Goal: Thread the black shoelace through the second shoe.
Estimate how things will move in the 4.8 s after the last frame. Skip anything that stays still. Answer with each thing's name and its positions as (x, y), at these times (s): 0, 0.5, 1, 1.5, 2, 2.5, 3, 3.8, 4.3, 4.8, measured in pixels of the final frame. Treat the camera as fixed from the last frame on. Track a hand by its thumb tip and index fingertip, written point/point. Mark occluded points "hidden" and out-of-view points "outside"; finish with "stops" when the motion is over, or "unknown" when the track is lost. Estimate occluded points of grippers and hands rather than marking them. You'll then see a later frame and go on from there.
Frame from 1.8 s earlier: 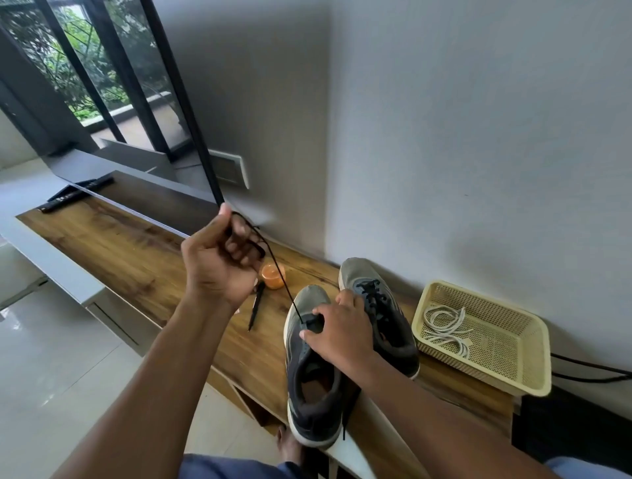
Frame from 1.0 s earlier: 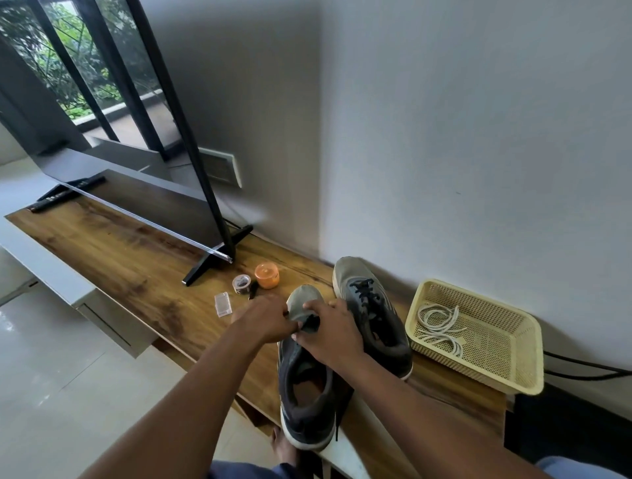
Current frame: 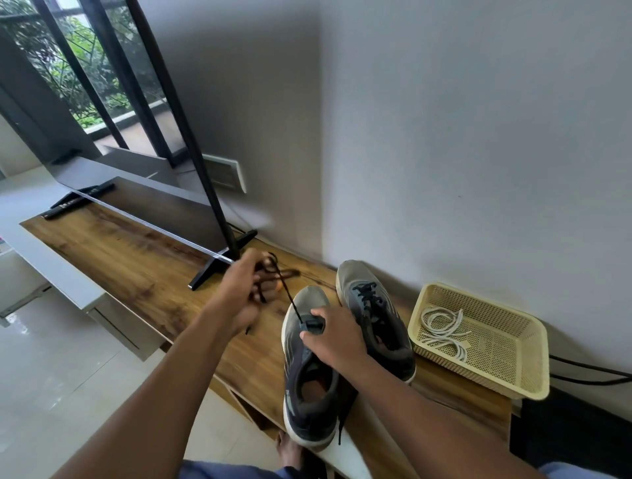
black shoelace: (289, 294) (283, 330) (300, 331) (332, 299) (333, 292) (321, 293) (330, 312) (334, 293) (329, 296) (333, 300)
grey sneaker being laced: (310, 367) (308, 376) (311, 386) stops
left hand: (270, 262)/(268, 271) (275, 305)/(259, 313) (285, 236)/(275, 268) (281, 234)/(299, 209) (323, 217)/(343, 222) (277, 191)/(316, 185) (309, 229)/(319, 200) (327, 230)/(329, 229) (320, 225)/(325, 220) (320, 215)/(329, 227)
right hand: (301, 331)/(311, 306) (318, 327)/(328, 316) (328, 303)/(329, 302) (331, 201)/(313, 199) (342, 191)/(335, 158) (327, 229)/(326, 228) (306, 231)/(318, 244) (330, 232)/(334, 245) (321, 229)/(325, 232) (327, 236)/(327, 237)

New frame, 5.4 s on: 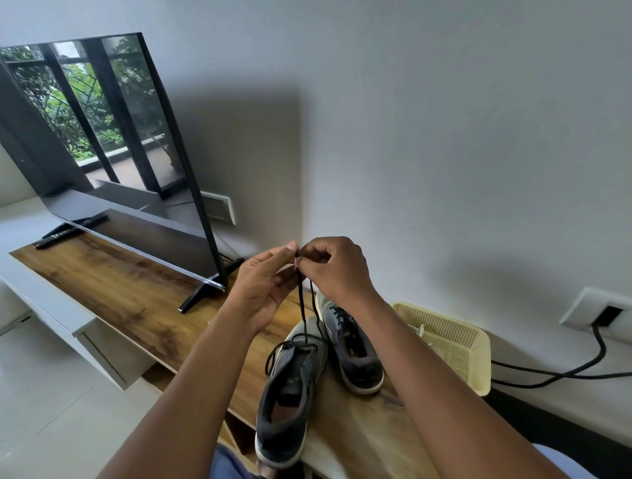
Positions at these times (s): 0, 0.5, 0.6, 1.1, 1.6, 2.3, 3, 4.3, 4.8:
black shoelace: (303, 314) (292, 276) (289, 264) (281, 220) (277, 213) (268, 185) (320, 280) (313, 324) (309, 325)
grey sneaker being laced: (290, 390) (289, 394) (290, 391) (293, 377) (296, 384) (306, 370) (300, 380) (297, 389) (296, 389)
left hand: (294, 244)/(302, 250) (314, 364)/(303, 328) (316, 366)/(306, 334) (313, 356)/(300, 332) (313, 356)/(293, 330) (316, 353)/(293, 332) (286, 299)/(286, 312) (284, 356)/(290, 357) (276, 358)/(287, 354)
right hand: (295, 257)/(299, 261) (291, 201)/(289, 206) (284, 178)/(280, 184) (275, 80)/(267, 86) (279, 46)/(272, 55) outside (328, 200)/(323, 205) (312, 346)/(314, 352) (299, 347)/(307, 354)

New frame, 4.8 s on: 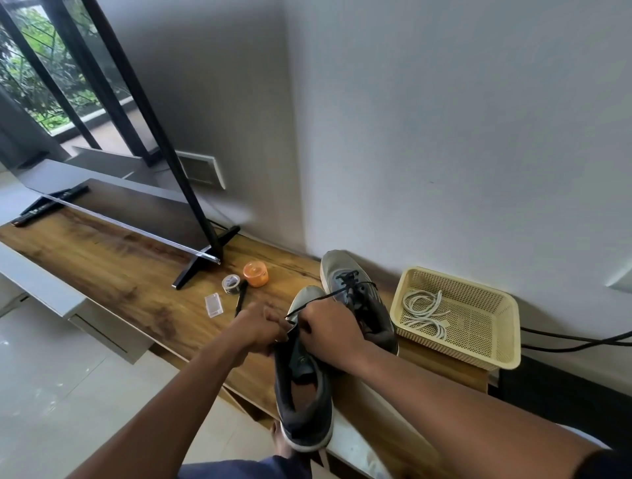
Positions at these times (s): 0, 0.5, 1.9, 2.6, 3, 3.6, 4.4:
black shoelace: (314, 300) (314, 299) (282, 316) (263, 304) (254, 324) (292, 306) (307, 300)
left hand: (279, 337)/(292, 332) (287, 331)/(292, 331) (288, 334)/(278, 336) (206, 238)/(202, 258) (262, 260)/(262, 276) (278, 294)/(283, 296) (297, 335)/(297, 339)
right hand: (305, 325)/(313, 333) (300, 324)/(305, 331) (284, 332)/(297, 317) (286, 338)/(290, 320) (292, 319)/(294, 290) (320, 321)/(323, 325) (312, 341)/(316, 336)

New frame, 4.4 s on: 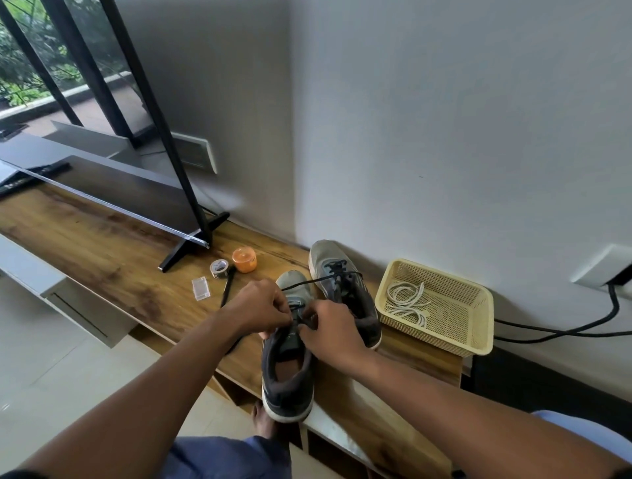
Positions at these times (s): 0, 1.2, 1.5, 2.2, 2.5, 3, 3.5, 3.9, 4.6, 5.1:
black shoelace: (296, 285) (304, 285) (301, 285) (301, 285) (300, 286) (312, 305) (320, 289) (316, 285) (309, 294) (319, 273)
left hand: (285, 319)/(285, 322) (299, 312)/(293, 318) (289, 314)/(293, 319) (298, 325)/(304, 310) (296, 323)/(307, 305) (298, 326)/(310, 306) (294, 336)/(302, 315) (307, 335)/(308, 317) (310, 336)/(306, 317) (305, 333)/(306, 305)
right hand: (300, 324)/(304, 320) (307, 319)/(306, 322) (310, 317)/(307, 315) (304, 311)/(310, 313) (311, 293)/(318, 301) (325, 270)/(322, 275) (328, 228)/(316, 225) (319, 290)/(333, 279) (319, 272)/(321, 284) (339, 230)/(346, 244)

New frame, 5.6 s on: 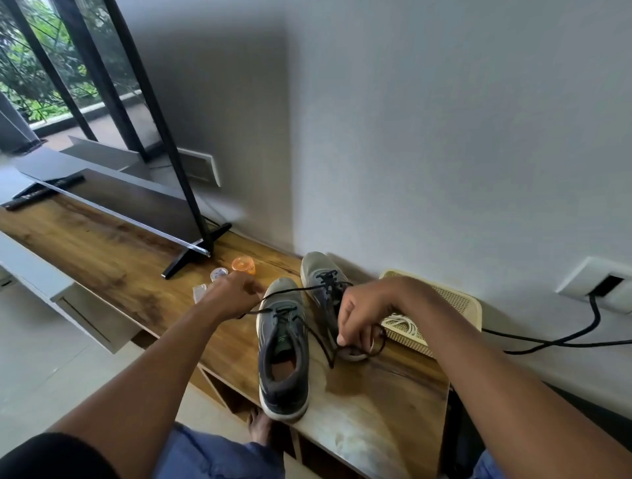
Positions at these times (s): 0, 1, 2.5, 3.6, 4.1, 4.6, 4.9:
black shoelace: (314, 334) (310, 346) (279, 307) (293, 314) (294, 313) (295, 313) (291, 317)
left hand: (261, 295)/(265, 294) (314, 273)/(315, 275) (277, 298)/(274, 300) (286, 309)/(284, 314) (284, 314)/(283, 321) (289, 312)/(286, 318) (289, 313)/(288, 317)
right hand: (343, 342)/(348, 348) (336, 276)/(321, 260) (289, 307)/(303, 317) (305, 317)/(301, 318) (306, 315)/(299, 315) (301, 313)/(296, 311) (297, 312)/(299, 319)

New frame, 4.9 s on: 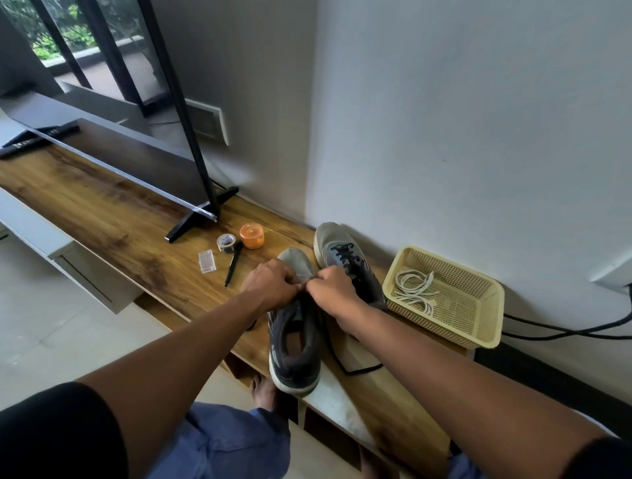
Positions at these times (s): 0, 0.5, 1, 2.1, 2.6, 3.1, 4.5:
black shoelace: (303, 289) (303, 291) (305, 288) (323, 260) (323, 271) (341, 236) (331, 285)
left hand: (301, 285)/(300, 290) (293, 286)/(298, 291) (297, 288)/(296, 290) (305, 298)/(315, 277) (309, 297)/(314, 276) (308, 298)/(313, 275) (287, 290)/(282, 286)
right hand: (310, 285)/(313, 293) (316, 280)/(315, 284) (316, 278)/(315, 285) (353, 171)/(357, 166) (350, 247)/(356, 251) (395, 111)/(390, 132) (412, 187)/(405, 166)

